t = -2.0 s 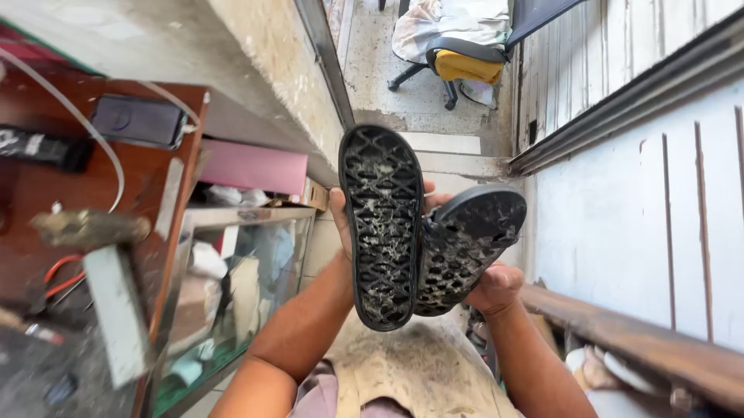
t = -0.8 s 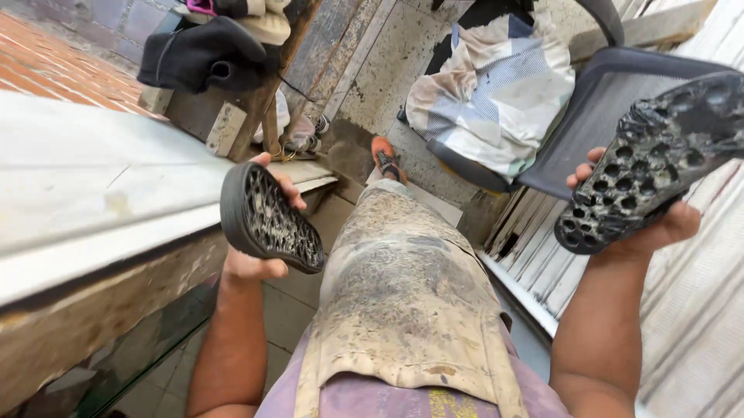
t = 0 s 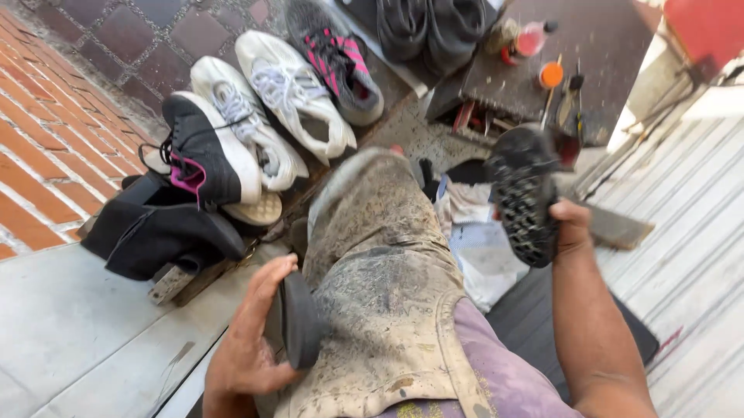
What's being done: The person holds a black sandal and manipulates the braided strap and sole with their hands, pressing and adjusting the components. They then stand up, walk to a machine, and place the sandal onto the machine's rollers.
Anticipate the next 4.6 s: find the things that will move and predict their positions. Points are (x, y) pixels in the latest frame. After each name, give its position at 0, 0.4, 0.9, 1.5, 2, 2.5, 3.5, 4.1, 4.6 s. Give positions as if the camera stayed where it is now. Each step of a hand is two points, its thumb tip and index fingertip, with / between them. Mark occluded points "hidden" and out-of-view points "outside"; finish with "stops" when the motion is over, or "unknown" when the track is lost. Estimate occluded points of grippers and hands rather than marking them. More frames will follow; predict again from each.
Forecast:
black rubber outsole: (298, 319) (371, 228) (413, 211) (457, 237) (462, 260) (468, 269) (470, 271) (467, 261) (463, 243)
black sandal with braided straps: (525, 195) (466, 160) (493, 165) (508, 194) (485, 239) (487, 254) (485, 255) (479, 232) (474, 228)
left hand: (308, 356)/(290, 271) (380, 242)/(370, 202) (402, 216)/(404, 179) (439, 249)/(429, 219) (480, 279)/(452, 241) (488, 282)/(471, 254) (488, 282)/(473, 256) (447, 269)/(451, 225) (424, 237)/(436, 213)
right hand: (557, 213)/(514, 187) (480, 156)/(459, 163) (509, 170)/(474, 161) (515, 217)/(503, 190) (493, 259)/(491, 239) (491, 262)/(492, 246) (490, 260)/(491, 246) (491, 250)/(479, 230) (480, 243)/(468, 223)

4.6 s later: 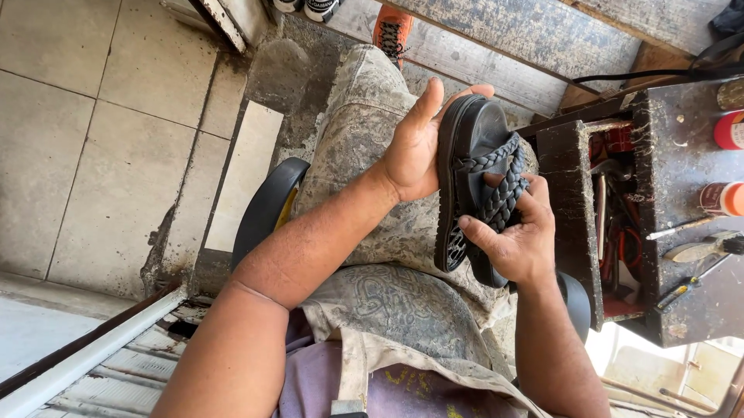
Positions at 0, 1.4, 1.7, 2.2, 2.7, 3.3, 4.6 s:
black rubber outsole: (449, 186) (454, 218) (454, 217) (452, 215) (446, 216) stops
black sandal with braided straps: (488, 192) (451, 236) (441, 240) (437, 241) (433, 236) stops
left hand: (434, 88)/(490, 93) (427, 249)/(431, 210) (443, 222)/(444, 216) (442, 215)/(444, 217) (421, 247)/(437, 196) (437, 218)/(435, 219) (420, 236)/(439, 192)
right hand: (462, 221)/(490, 176) (437, 262)/(442, 259) (436, 269)/(435, 254) (435, 272)/(433, 255) (432, 265)/(432, 255) (435, 270)/(433, 258) (428, 253)/(433, 246)

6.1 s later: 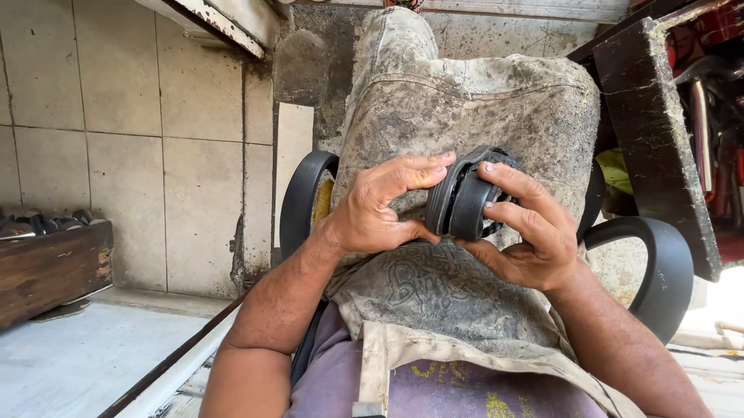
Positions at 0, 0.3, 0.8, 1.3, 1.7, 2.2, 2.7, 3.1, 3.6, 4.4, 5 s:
black rubber outsole: (443, 195) (442, 195) (440, 195) (431, 181) (412, 187) (410, 189) (416, 192) (431, 189) (480, 105) (504, 147) (528, 144)
black sandal with braided straps: (474, 200) (471, 200) (466, 200) (433, 201) (420, 206) (418, 208) (420, 208) (436, 206) (505, 130) (500, 165) (517, 161)
left hand: (448, 242)/(448, 170) (451, 243)/(451, 172) (448, 242)/(450, 173) (396, 209)/(401, 181) (376, 216)/(403, 174) (423, 227)/(406, 179) (421, 227)/(411, 187) (410, 219)/(405, 188) (457, 187)/(449, 134) (482, 169)/(503, 138) (505, 166)/(519, 144)
right hand: (458, 240)/(485, 211) (455, 234)/(480, 207) (455, 233)/(471, 210) (454, 170)/(440, 147) (418, 187)/(411, 180) (415, 187)/(416, 186) (437, 226)/(419, 187) (469, 209)/(447, 179) (485, 181)/(504, 155) (532, 160)/(536, 138) (536, 177)/(550, 136)

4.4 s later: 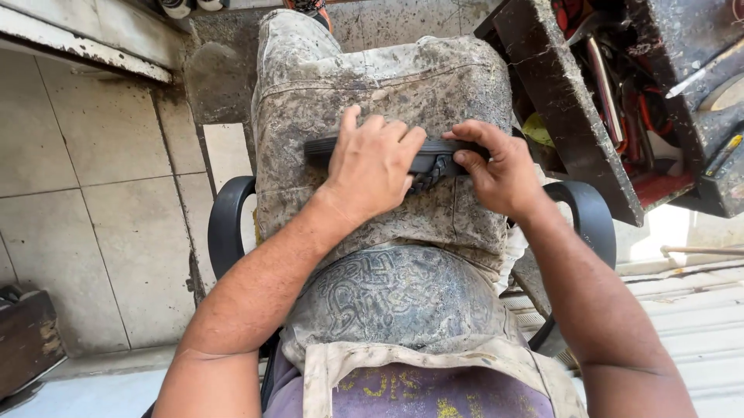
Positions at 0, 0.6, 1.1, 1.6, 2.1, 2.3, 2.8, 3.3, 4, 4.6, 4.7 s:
black rubber outsole: (423, 145) (444, 138) (448, 165) (400, 158) (395, 153) (382, 136) (426, 190) (421, 182) (410, 188) (415, 230) (414, 214)
black sandal with braided straps: (423, 164) (438, 157) (450, 203) (414, 193) (397, 202) (389, 192) (404, 190) (396, 186) (397, 189) (395, 224) (393, 210)
left hand: (406, 171)/(419, 137) (428, 163)/(436, 139) (439, 214)/(437, 156) (356, 211)/(392, 125) (394, 168)/(399, 142) (401, 167)/(390, 100) (427, 121)/(433, 110) (401, 111)/(410, 115) (415, 115)/(403, 100) (406, 148)/(428, 119) (398, 157)/(418, 149)
right hand: (452, 153)/(451, 130) (460, 169)/(462, 128) (470, 199)/(533, 110) (442, 174)/(457, 109) (414, 194)/(432, 131) (420, 189)/(418, 113) (498, 91)/(446, 98) (448, 111)/(444, 83) (417, 110)/(442, 68) (432, 162)/(414, 166) (436, 116)/(423, 136)

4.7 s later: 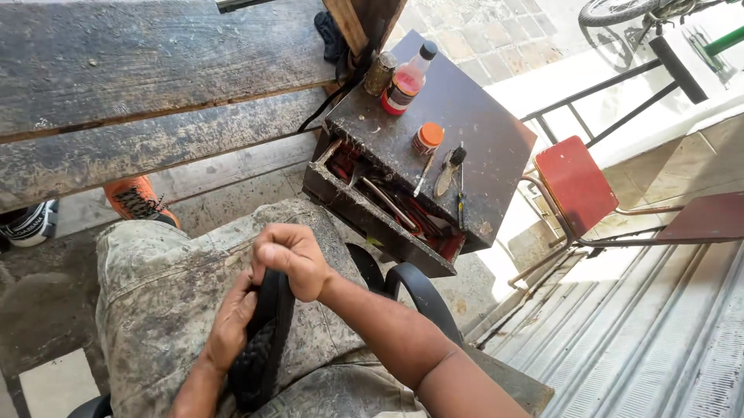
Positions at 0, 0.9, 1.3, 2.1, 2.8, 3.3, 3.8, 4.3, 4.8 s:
black rubber outsole: (280, 331) (185, 262) (257, 269) (271, 266) (248, 247) (199, 280) (223, 303) (217, 313) (220, 310)
black sandal with braided straps: (260, 337) (192, 282) (260, 285) (273, 279) (257, 278) (218, 318) (203, 327) (201, 333) (203, 326)
left hand: (253, 293)/(271, 282) (119, 288)/(153, 259) (255, 306)/(246, 265) (284, 305)/(271, 247) (246, 282)/(226, 256) (179, 333)/(144, 263) (164, 284)/(166, 268) (186, 305)/(164, 274) (217, 330)/(142, 272)
right hand: (259, 251)/(259, 268) (253, 313)/(228, 268) (291, 284)/(260, 258) (296, 276)/(290, 244) (283, 259)/(285, 199) (221, 298)/(214, 262) (223, 288)/(199, 288) (213, 307)/(196, 304) (220, 301)/(209, 305)

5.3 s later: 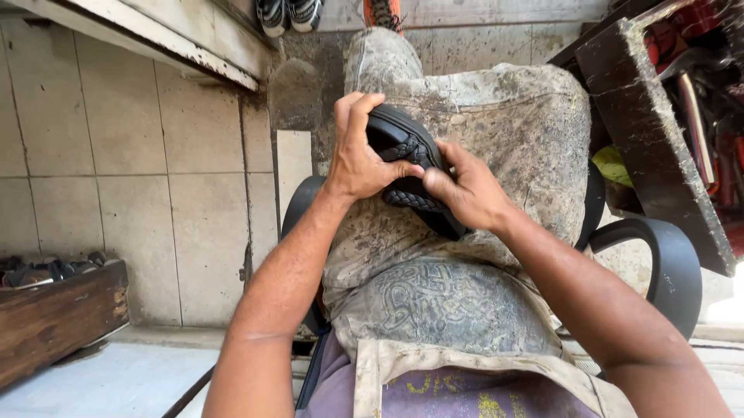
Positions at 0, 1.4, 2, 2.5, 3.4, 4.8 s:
black rubber outsole: (431, 157) (478, 148) (448, 148) (445, 146) (457, 169) (461, 160)
black sandal with braided straps: (413, 174) (493, 152) (461, 149) (459, 146) (472, 169) (442, 184)
left hand: (425, 175)/(380, 95) (466, 162)/(460, 143) (445, 97)/(458, 104) (432, 125)/(448, 115) (459, 113)/(469, 65) (468, 93)/(448, 117)
right hand: (425, 173)/(426, 145) (490, 146)/(500, 115) (466, 128)/(482, 108) (468, 124)/(479, 111) (504, 104)/(491, 69) (436, 171)/(472, 151)

